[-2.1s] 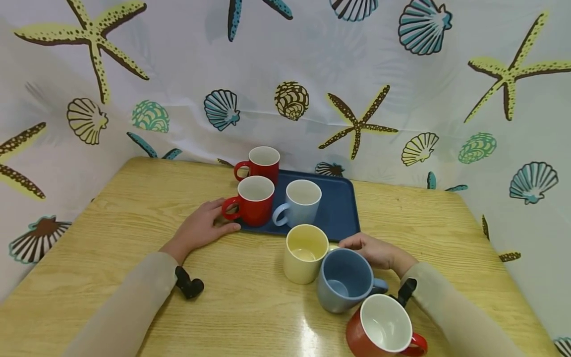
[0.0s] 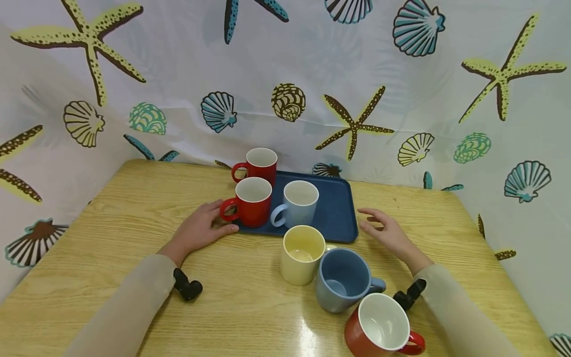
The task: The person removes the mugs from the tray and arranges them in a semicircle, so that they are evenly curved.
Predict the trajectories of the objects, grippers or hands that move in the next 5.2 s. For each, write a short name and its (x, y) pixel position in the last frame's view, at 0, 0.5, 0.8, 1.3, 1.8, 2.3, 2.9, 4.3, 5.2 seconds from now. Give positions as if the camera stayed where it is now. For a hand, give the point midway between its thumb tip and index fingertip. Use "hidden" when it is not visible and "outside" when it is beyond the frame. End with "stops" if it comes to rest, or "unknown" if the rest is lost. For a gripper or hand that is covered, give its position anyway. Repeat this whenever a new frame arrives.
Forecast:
right hand: (337, 212) (329, 217) (328, 220) (327, 223) stops

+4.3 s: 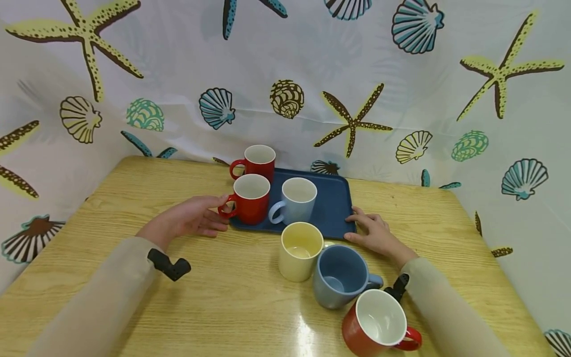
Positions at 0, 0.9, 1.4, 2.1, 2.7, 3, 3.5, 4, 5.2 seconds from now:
red mug with white interior: (252, 199) (251, 201) (252, 202) (249, 202) (246, 210) (245, 214) (249, 233) (253, 243) (257, 249)
left hand: (220, 200) (218, 202) (219, 203) (215, 206) (210, 213) (208, 219) (209, 234) (213, 244) (218, 252)

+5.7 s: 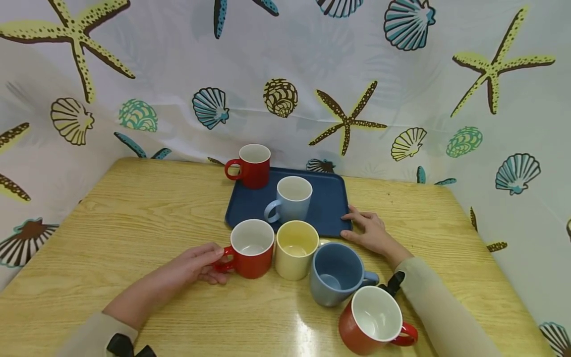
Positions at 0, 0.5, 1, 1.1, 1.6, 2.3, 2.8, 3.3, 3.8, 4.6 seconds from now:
left hand: (218, 248) (210, 236) (222, 217) (226, 215) (242, 204) (255, 199) (260, 202) (263, 204) (262, 205) (253, 199)

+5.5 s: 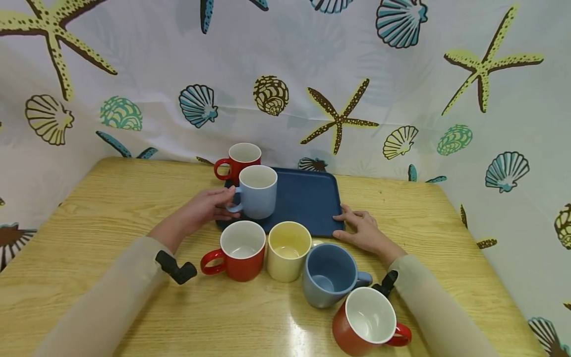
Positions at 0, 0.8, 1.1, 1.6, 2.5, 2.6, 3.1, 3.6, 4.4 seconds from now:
light blue mug: (258, 192) (238, 191) (230, 189) (220, 191) (199, 204) (196, 205) (185, 218) (173, 237) (161, 262)
left hand: (225, 195) (206, 196) (199, 196) (189, 199) (168, 215) (165, 217) (151, 231) (139, 248) (126, 273)

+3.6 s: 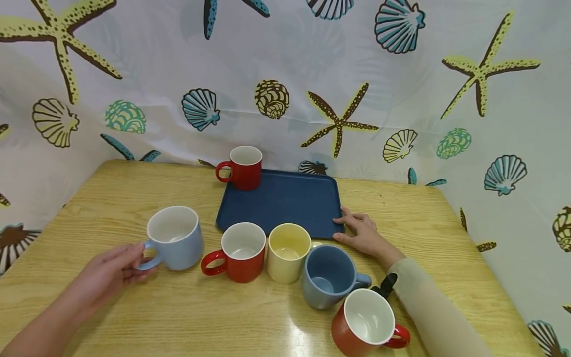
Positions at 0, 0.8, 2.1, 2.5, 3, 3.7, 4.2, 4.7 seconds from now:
light blue mug: (175, 238) (163, 263) (197, 291) (209, 290) stops
left hand: (141, 249) (128, 273) (159, 291) (169, 290) (167, 289) (171, 283) (168, 284) (165, 259)

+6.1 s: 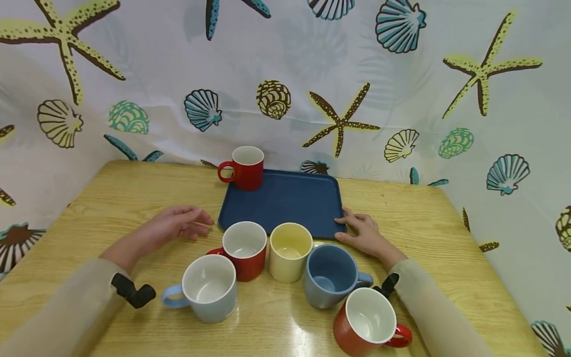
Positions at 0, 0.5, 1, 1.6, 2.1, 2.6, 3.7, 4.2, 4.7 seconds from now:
left hand: (201, 210) (202, 198) (206, 190) (209, 176) (213, 169) (216, 167) (220, 172) (222, 175) (214, 177)

